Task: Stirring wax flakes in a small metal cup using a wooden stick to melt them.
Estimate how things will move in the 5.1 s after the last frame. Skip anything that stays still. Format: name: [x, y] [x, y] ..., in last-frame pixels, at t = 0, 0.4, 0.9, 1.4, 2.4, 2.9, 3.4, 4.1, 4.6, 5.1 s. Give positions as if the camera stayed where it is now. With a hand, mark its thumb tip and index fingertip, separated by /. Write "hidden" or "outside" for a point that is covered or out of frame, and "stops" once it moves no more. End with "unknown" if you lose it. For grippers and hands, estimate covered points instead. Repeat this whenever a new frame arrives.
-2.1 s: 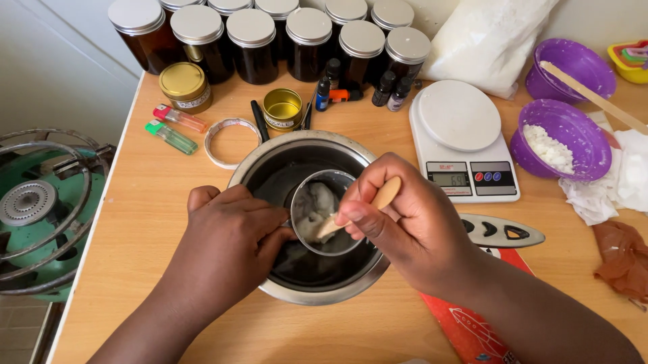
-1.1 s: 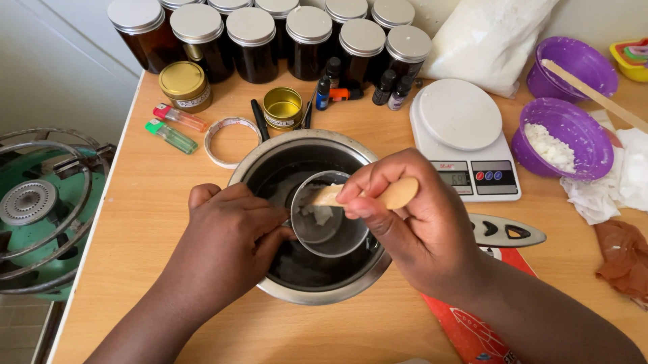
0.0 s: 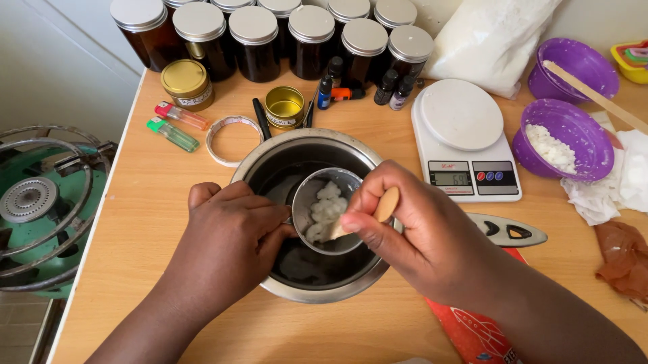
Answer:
wooden stirring stick: [362, 214] [374, 198] [369, 203] [369, 203] [364, 203] [378, 198] [373, 208] [368, 208] [376, 195] [388, 195]
left hand: [289, 227]/[280, 236] [288, 227]/[277, 242] [291, 227]/[290, 228] [290, 227]/[276, 244] [296, 230]/[292, 229] [297, 228]/[283, 234] [293, 227]/[292, 223] [298, 230]/[294, 229] stops
right hand: [351, 219]/[365, 217] [368, 208]/[380, 200] [370, 200]/[377, 206] [364, 207]/[377, 207] [362, 210]/[377, 208] [366, 202]/[385, 198] [371, 203]/[384, 207] [371, 208]/[383, 211] [367, 205]/[383, 198] [376, 198]/[391, 193]

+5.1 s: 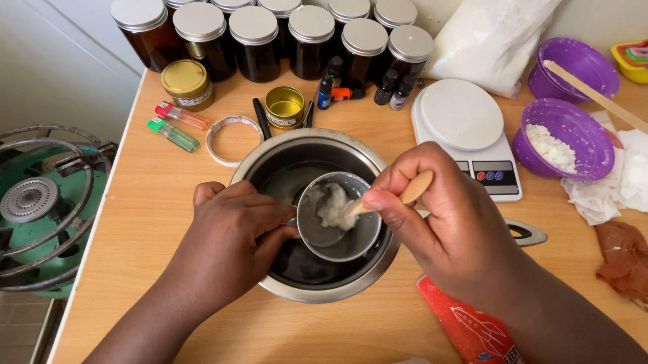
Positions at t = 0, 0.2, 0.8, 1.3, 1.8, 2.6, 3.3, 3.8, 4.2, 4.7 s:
wooden stirring stick: [388, 195] [376, 195] [380, 199] [365, 205] [371, 201] [369, 196] [374, 195] [393, 195] [379, 202] [366, 197]
right hand: [376, 198]/[391, 193] [366, 204]/[381, 196] [365, 207]/[382, 198] [369, 207]/[378, 205] [365, 213]/[378, 204] [376, 202]/[385, 197] [383, 191]/[387, 193] [400, 192]/[406, 190] [371, 199]/[387, 198] [366, 203]/[377, 199]

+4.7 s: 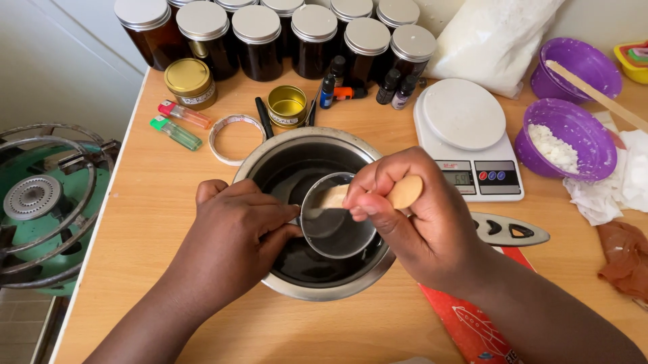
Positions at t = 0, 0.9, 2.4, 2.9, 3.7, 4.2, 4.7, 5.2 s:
wooden stirring stick: [370, 195] [362, 202] [370, 194] [377, 200] [375, 203] [362, 215] [363, 210] [384, 192]
left hand: [298, 230]/[301, 217] [299, 230]/[301, 221] [301, 231]/[305, 224] [302, 232]/[303, 222] [302, 231]/[304, 223] [301, 230]/[299, 231] [303, 231]/[304, 227] [301, 231]/[302, 226]
right hand: [370, 201]/[380, 197] [363, 205]/[373, 204] [366, 206]/[380, 196] [365, 200]/[383, 199] [366, 206]/[380, 202] [362, 223]/[372, 219] [360, 227]/[372, 217] [370, 198]/[386, 191]

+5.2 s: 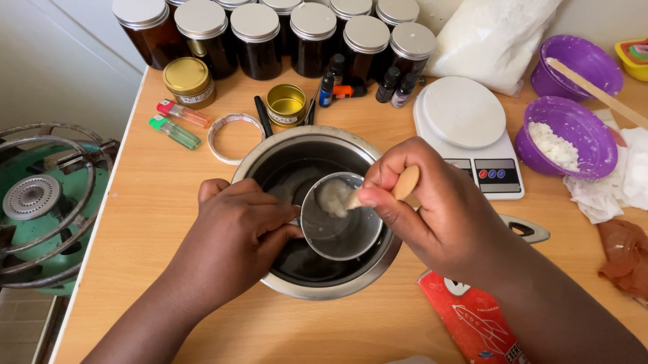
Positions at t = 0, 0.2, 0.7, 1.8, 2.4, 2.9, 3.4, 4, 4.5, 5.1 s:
wooden stirring stick: [383, 191] [371, 197] [385, 194] [417, 189] [378, 205] [381, 207] [367, 202] [377, 199] [373, 208] [366, 209]
left hand: [300, 230]/[302, 225] [301, 231]/[303, 223] [300, 230]/[303, 223] [303, 231]/[297, 234] [302, 232]/[290, 244] [302, 231]/[302, 224] [301, 230]/[300, 225] [303, 232]/[303, 223] stops
right hand: [369, 197]/[385, 189] [369, 211]/[381, 201] [381, 199]/[388, 194] [433, 189]/[433, 177] [374, 209]/[377, 204] [372, 209]/[380, 205] [362, 215]/[378, 204] [364, 205]/[376, 197] [374, 213]/[380, 208] [363, 227]/[377, 213]

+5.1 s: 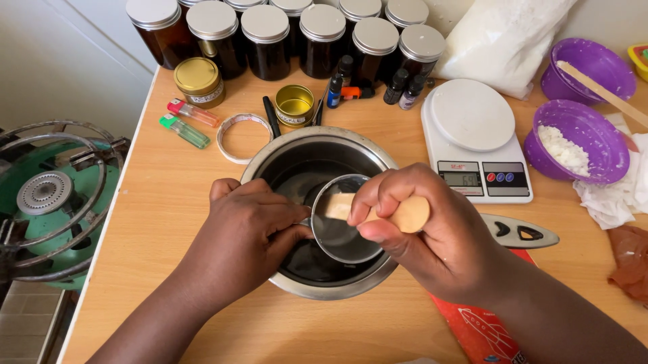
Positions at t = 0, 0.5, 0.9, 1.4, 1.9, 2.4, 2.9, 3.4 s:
wooden stirring stick: [376, 209] [393, 197] [375, 205] [398, 200] [393, 192] [385, 211] [371, 210] [386, 191]
right hand: [373, 227]/[386, 214] [381, 200]/[395, 193] [377, 222]/[389, 212] [393, 209]/[402, 201] [382, 198]/[398, 189] [379, 209]/[390, 209] [373, 220]/[386, 214] [385, 203]/[398, 196]

